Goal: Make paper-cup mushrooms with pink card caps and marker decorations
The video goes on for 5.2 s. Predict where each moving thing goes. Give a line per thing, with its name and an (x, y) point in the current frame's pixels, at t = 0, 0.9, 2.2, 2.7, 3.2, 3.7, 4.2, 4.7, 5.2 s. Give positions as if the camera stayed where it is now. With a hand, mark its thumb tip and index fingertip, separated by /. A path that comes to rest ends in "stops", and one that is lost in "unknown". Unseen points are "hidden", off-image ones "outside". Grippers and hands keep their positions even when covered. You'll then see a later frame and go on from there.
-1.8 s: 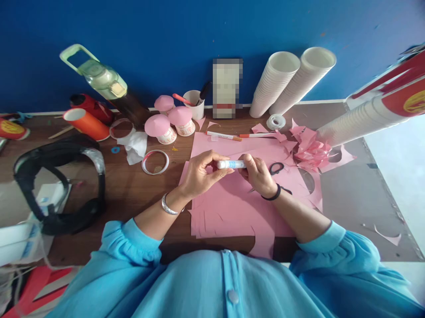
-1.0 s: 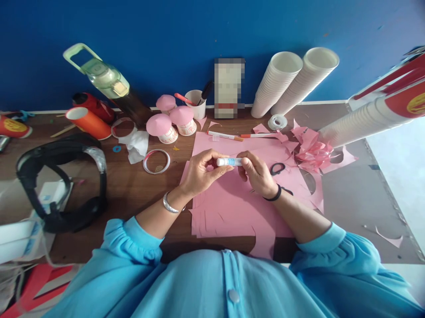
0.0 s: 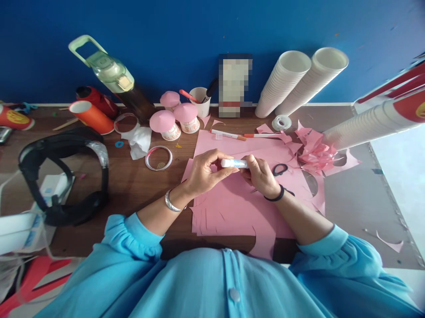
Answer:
white and blue glue tube: (234, 163) (256, 175) (228, 183) (233, 179) (225, 185) (231, 181) (225, 188) (239, 177) (227, 183)
left hand: (239, 170)/(231, 162) (215, 197)/(220, 196) (213, 195)/(216, 195) stops
right hand: (248, 154)/(246, 174) (248, 176)/(247, 173) (222, 185)/(222, 181) (229, 181)/(228, 177) (217, 187)/(217, 183) (227, 181)/(225, 179) (221, 188)/(217, 186) (232, 180)/(229, 174) (223, 184)/(221, 182)

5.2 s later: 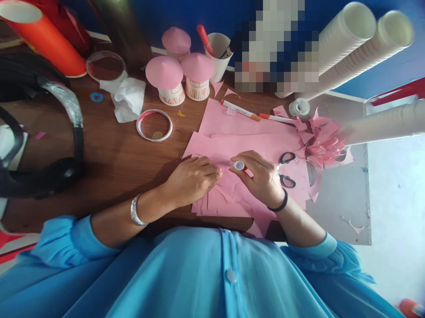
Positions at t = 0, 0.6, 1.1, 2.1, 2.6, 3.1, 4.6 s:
white and blue glue tube: (238, 165) (232, 171) (262, 160) (238, 175) (248, 177) (245, 177) (272, 135)
pink card circle mushroom cap: (225, 174) (222, 179) (227, 174) hidden hidden hidden (231, 160)
left hand: (218, 176)/(219, 175) (219, 178)/(218, 176) (217, 177)/(219, 176) (241, 181)/(237, 171) (251, 187)/(245, 172) (245, 186)/(240, 171) (220, 168)/(227, 152)
right hand: (233, 165)/(230, 163) (227, 170)/(222, 168) (253, 160)/(252, 156) (256, 172)/(240, 171) (256, 184)/(259, 175) (263, 183)/(265, 178) (283, 142)/(279, 134)

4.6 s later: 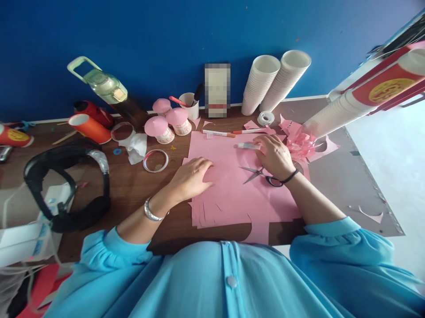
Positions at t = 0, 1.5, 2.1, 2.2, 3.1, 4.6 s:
white and blue glue tube: (248, 146) (250, 136) stops
pink card circle mushroom cap: (218, 174) (225, 179) (225, 180) (224, 179) (221, 184) (216, 180)
left hand: (211, 183)/(213, 168) (211, 186)/(214, 173) (208, 187)/(210, 173) (207, 188)/(207, 174) (222, 181)/(219, 179) (215, 173)/(211, 180)
right hand: (259, 149)/(252, 144) (225, 190)/(226, 178) (226, 189)/(226, 176) (226, 189)/(225, 176) (224, 188)/(227, 187) (220, 177)/(223, 179)

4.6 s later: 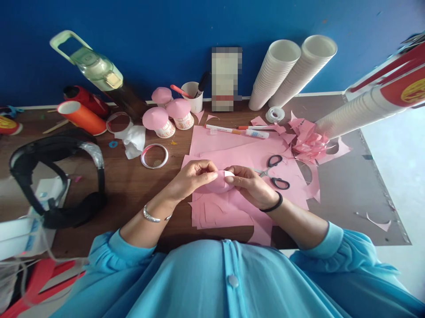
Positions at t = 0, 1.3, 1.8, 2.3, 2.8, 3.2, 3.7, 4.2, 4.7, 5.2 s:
left hand: (219, 174)/(214, 180) (217, 168)/(216, 173) (214, 167)/(209, 173) (214, 166)/(208, 171) (221, 172)/(216, 177) (223, 173)/(218, 178) (223, 174)/(219, 178) (226, 175)/(219, 179) (224, 179)/(218, 182) (229, 183)/(217, 184)
right hand: (224, 178)/(227, 180) (228, 175)/(231, 178) (226, 179)/(232, 181) (227, 177)/(231, 180) (227, 174)/(231, 179) (226, 175)/(233, 179) (226, 175)/(234, 179) (226, 177)/(233, 172) (221, 182)/(227, 187) (225, 175)/(231, 183)

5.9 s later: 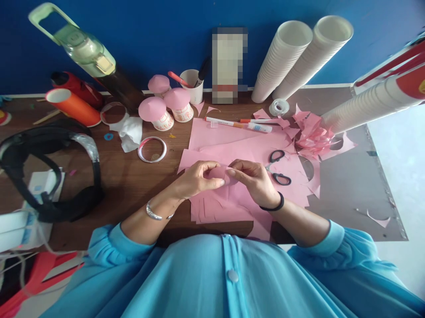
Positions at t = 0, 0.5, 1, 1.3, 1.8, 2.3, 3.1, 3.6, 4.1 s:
pink card circle mushroom cap: (222, 176) (222, 180) (223, 179) (224, 177) (221, 180) (222, 175) (220, 174) (222, 168) (217, 165)
left hand: (227, 182)/(223, 180) (226, 186)/(224, 185) (225, 187)/(225, 186) (225, 177)/(222, 179) (221, 173)/(216, 179) (220, 167)/(217, 172) (222, 172)/(217, 175) (221, 165)/(221, 165) (215, 159)/(212, 162)
right hand: (226, 170)/(234, 179) (226, 172)/(229, 179) (226, 170)/(230, 182) (228, 168)/(232, 178) (224, 183)/(229, 186) (235, 168)/(235, 184) (224, 181)/(221, 179) (231, 169)/(232, 174) (231, 161)/(232, 171)

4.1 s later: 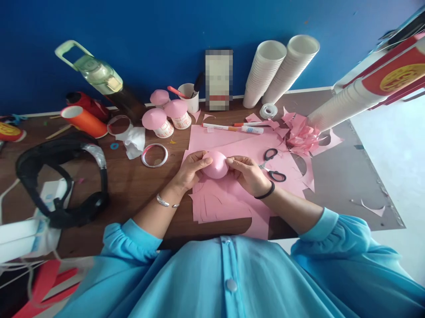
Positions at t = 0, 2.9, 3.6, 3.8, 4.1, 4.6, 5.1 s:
pink card circle mushroom cap: (215, 164) (215, 163) (211, 145) (211, 147) (212, 148) stops
left hand: (213, 159)/(210, 163) (207, 157)/(205, 155) (206, 138)/(207, 141) (206, 141)/(205, 146) (208, 143)/(207, 148) (211, 145)/(206, 152) (210, 145)/(205, 152)
right hand: (227, 159)/(229, 169) (288, 258)/(289, 271) (227, 132)/(220, 143) (220, 140)/(219, 149) (216, 148)/(220, 153) (214, 156)/(216, 157) (215, 154)/(217, 155)

